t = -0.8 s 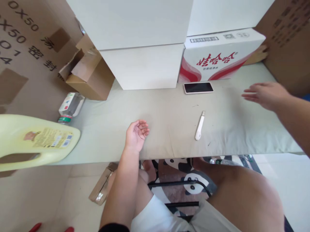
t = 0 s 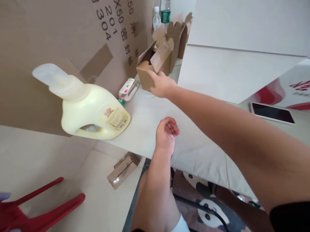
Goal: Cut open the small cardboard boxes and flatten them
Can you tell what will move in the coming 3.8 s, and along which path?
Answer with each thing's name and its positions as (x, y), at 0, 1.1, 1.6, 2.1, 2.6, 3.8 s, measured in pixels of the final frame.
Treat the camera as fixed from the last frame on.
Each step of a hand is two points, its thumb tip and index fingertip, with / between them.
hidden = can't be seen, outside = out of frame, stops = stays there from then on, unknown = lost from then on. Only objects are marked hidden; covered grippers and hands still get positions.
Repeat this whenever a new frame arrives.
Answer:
small brown cardboard box: (154, 66) outside outside outside outside outside
left hand: (168, 119)/(173, 124) (232, 132)/(222, 117) (197, 118)/(204, 115) (232, 141)/(222, 156) (259, 160)/(253, 144) (286, 198)/(280, 174)
right hand: (154, 90)/(150, 72) (296, 180)/(296, 164) (288, 166)/(260, 156) outside outside/(296, 167) outside

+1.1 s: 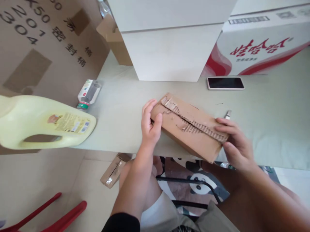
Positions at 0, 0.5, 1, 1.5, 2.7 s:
white utility knife: (227, 117) (227, 117) (227, 117) (227, 117) (293, 166)
small brown cardboard box: (190, 128) (201, 122) (240, 114) (251, 125) (241, 123)
left hand: (161, 113)/(158, 102) (141, 107)/(147, 103) (179, 121)/(180, 136) (189, 132)/(191, 119) (212, 158)/(208, 139)
right hand: (219, 141)/(217, 128) (220, 131)/(206, 128) (234, 145)/(229, 123) (228, 145)/(220, 130) (239, 147)/(234, 137)

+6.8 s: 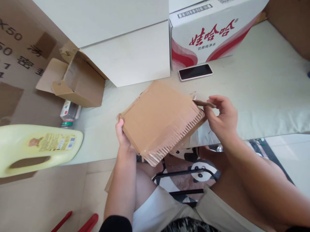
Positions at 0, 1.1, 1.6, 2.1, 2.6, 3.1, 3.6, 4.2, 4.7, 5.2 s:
small brown cardboard box: (162, 121) (148, 124) hidden hidden hidden hidden hidden hidden hidden hidden
small taped cardboard box: (79, 80) (79, 80) (79, 80) (79, 80) (79, 80) (84, 85) (139, 107) (169, 124) (158, 119) (167, 104)
left hand: (123, 119)/(128, 117) (111, 122)/(122, 116) (125, 117)/(136, 111) (125, 118)/(136, 117) (106, 121)/(115, 120) (90, 125)/(94, 126) (75, 140)/(81, 135) (126, 117)/(126, 108) (113, 116)/(118, 111) (150, 123)/(152, 131)
right hand: (205, 108)/(206, 102) (192, 122)/(191, 119) unknown

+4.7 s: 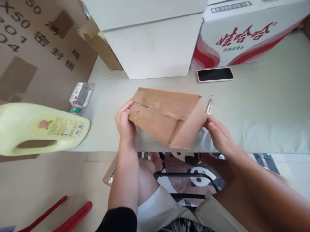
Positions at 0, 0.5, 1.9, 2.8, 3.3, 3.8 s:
white utility knife: (209, 108) (209, 108) (255, 98) (240, 130) (226, 131) (231, 134)
small taped cardboard box: (167, 117) (181, 103) (175, 111) stops
left hand: (128, 108)/(134, 103) (164, 120)/(165, 128) (162, 121)/(164, 109) stops

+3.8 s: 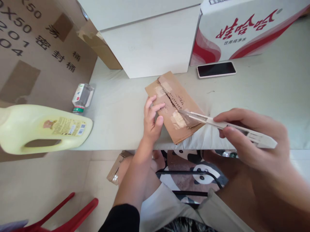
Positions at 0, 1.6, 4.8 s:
left hand: (161, 118)/(164, 106) (159, 118)/(160, 105) (129, 103)/(141, 106)

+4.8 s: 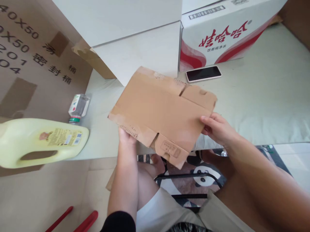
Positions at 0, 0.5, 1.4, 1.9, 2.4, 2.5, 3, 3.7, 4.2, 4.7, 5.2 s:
small cardboard box with scalloped flaps: (96, 60) (96, 60) (96, 60) (96, 60) (93, 60) (92, 60) (116, 115) (175, 112) (171, 122) (156, 92) (174, 114)
left hand: (122, 111)/(134, 112) (125, 115)/(130, 115) (112, 118)/(116, 119) (99, 124)/(100, 134) (100, 123)/(100, 133) (100, 123)/(100, 132) (88, 127)/(92, 125) (133, 110)/(140, 108) (141, 112)/(147, 107) unknown

